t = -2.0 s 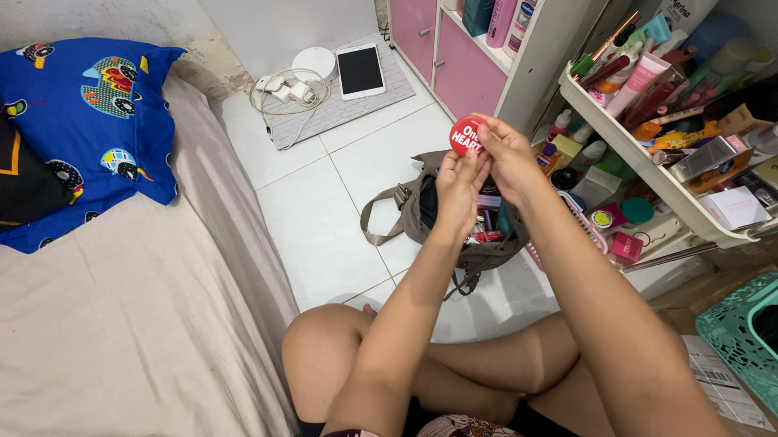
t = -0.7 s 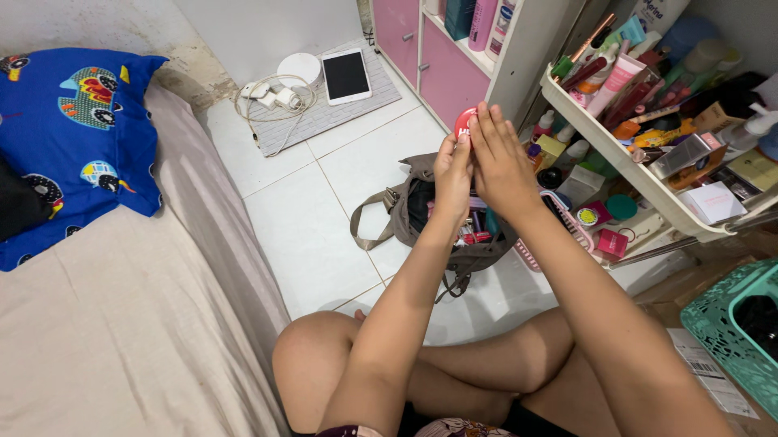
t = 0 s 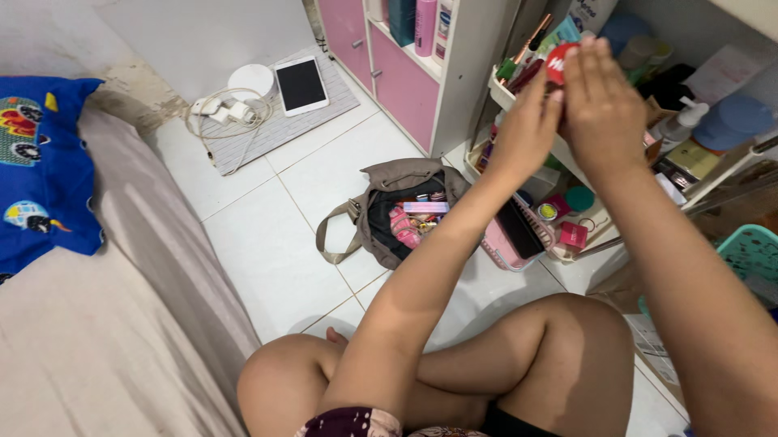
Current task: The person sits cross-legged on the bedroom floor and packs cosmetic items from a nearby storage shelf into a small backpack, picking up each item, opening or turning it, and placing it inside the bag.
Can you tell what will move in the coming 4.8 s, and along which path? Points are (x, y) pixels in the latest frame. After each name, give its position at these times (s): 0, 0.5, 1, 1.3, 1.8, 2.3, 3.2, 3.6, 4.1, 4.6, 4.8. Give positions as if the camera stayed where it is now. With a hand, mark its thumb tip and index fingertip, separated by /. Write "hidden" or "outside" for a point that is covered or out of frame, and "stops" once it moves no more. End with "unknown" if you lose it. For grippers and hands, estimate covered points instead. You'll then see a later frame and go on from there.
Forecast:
round red tin with white lettering: (563, 64) hidden hidden hidden (625, 117) stops
left hand: (558, 91)/(547, 59) (590, 156)/(589, 130) (581, 170)/(582, 140) (527, 129)/(526, 99) (400, 115)/(365, 61) (398, 143)/(384, 99) (421, 220)/(414, 200) stops
right hand: (578, 86)/(582, 58) (624, 117)/(639, 108) (619, 126)/(634, 112) (563, 80)/(582, 74) (401, 115)/(423, 65) (399, 144)/(416, 100) (426, 225)/(429, 222) stops

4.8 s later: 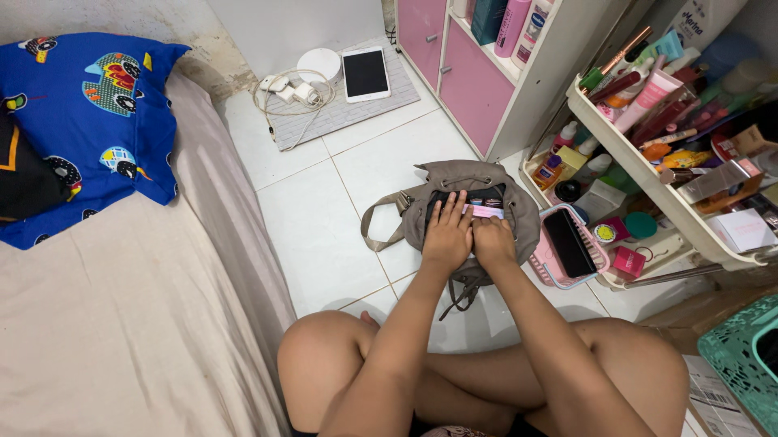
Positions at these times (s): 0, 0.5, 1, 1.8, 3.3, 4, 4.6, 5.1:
slim peach cosmetic tube: hidden (490, 173) (492, 139) (477, 149) (491, 133) (485, 128) (494, 142) (496, 140)
left hand: (470, 229)/(469, 205) (482, 175)/(491, 169) (483, 148)/(495, 144) (464, 137)/(462, 120) (489, 143)/(497, 138) (488, 138)/(479, 113) (491, 138)/(496, 120) (497, 145)/(504, 146)
right hand: (476, 233)/(477, 230) (493, 151)/(496, 145) (493, 105)/(491, 99) (492, 164)/(493, 158) (505, 159)/(497, 153) (501, 147)/(500, 138) (502, 159)/(493, 151) (508, 159)/(494, 157)

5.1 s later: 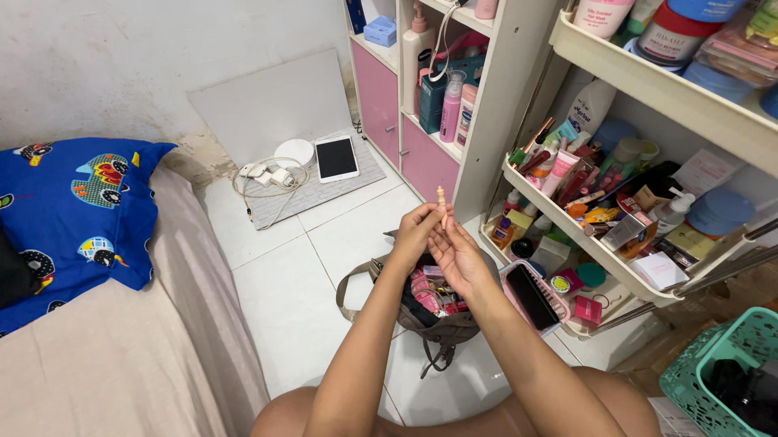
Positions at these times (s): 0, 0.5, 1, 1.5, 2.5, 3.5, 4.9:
slim peach cosmetic tube: (441, 205) (443, 215) (447, 205) (445, 204) (446, 208) (437, 236) (626, 171)
left hand: (442, 209)/(449, 209) (443, 222)/(444, 214) (446, 205)/(446, 192) (446, 207)/(447, 191) (449, 213)/(450, 206) (441, 241)/(437, 218) (430, 303)/(430, 282)
right hand: (453, 220)/(442, 219) (447, 203)/(442, 195) (459, 217)/(454, 216) (459, 217)/(452, 216) (459, 223)/(453, 222) (447, 241)/(447, 233) (626, 174)/(637, 175)

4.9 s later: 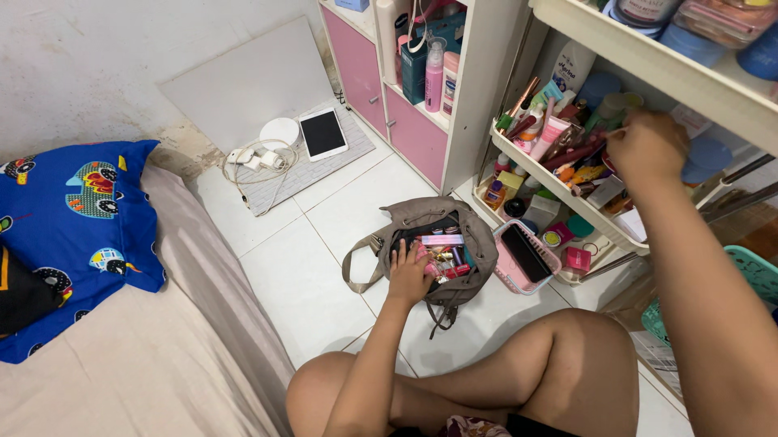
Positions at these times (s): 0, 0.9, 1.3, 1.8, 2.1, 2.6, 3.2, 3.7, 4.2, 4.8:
purple lipstick tube: (457, 255) (457, 255) (453, 248) (448, 238) (445, 232) (429, 211) (437, 191) (435, 192) (438, 180) (430, 192)
left hand: (433, 273)/(431, 254) (429, 275)/(436, 256) (432, 272)/(438, 249) (431, 274)/(437, 255) (419, 228)/(429, 226) (432, 210)/(436, 195) (433, 180)/(433, 175) (432, 176)/(431, 162) (417, 181)/(412, 179) (423, 203)/(437, 202)
right hand: (616, 134)/(628, 134) (475, 251)/(466, 241) (452, 255)/(450, 249) (447, 254)/(451, 239) (443, 232)/(445, 220) (447, 210)/(456, 183) (449, 210)/(440, 200) (451, 208)/(438, 201) (451, 181)/(453, 167) (420, 169)/(423, 159)

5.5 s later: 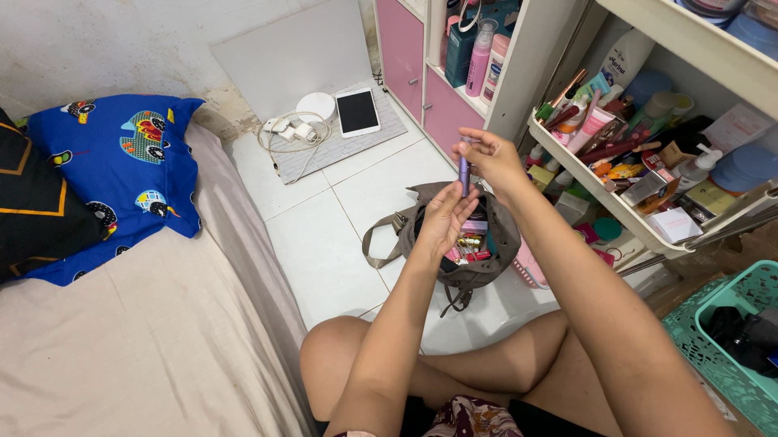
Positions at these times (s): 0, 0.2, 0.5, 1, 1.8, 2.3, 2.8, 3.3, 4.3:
purple lipstick tube: (464, 170) (462, 175) (462, 178) (463, 177) (461, 175) (464, 176) (464, 179) (470, 168) (553, 142)
left hand: (457, 186)/(464, 184) (463, 191)/(455, 181) (447, 189)/(465, 188) (451, 190)/(461, 181) (454, 161)/(465, 144) (457, 162)/(452, 150) (452, 174)/(457, 187) (453, 176)/(450, 164) (557, 158)/(558, 129)
right hand: (462, 145)/(461, 133) (462, 150)/(459, 141) (468, 148)/(461, 135) (469, 148)/(461, 136) (469, 196)/(457, 186) (491, 182)/(476, 175) (481, 153)/(473, 157) (498, 168)/(492, 166) (557, 143)/(565, 119)

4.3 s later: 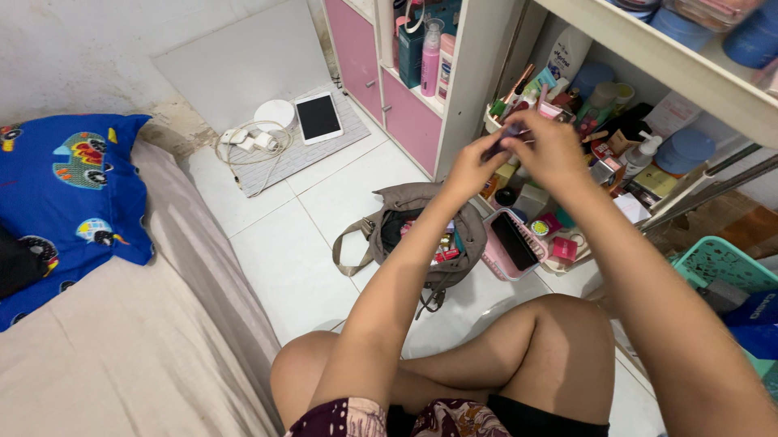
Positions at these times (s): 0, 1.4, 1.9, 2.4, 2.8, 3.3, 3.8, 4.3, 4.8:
purple lipstick tube: (501, 141) (593, 100) (598, 99) (583, 103) stops
left hand: (508, 155)/(507, 127) (521, 205)/(550, 171) (508, 204)/(533, 173) (414, 139)/(387, 104) (404, 137)/(376, 102) (405, 149)/(380, 116) (409, 222)/(394, 194) (412, 233)/(407, 210) (409, 236)/(404, 221)
right hand: (504, 142)/(510, 118) (585, 108)/(590, 86) (595, 102)/(596, 86) (420, 144)/(431, 104) (396, 148)/(405, 111) unknown

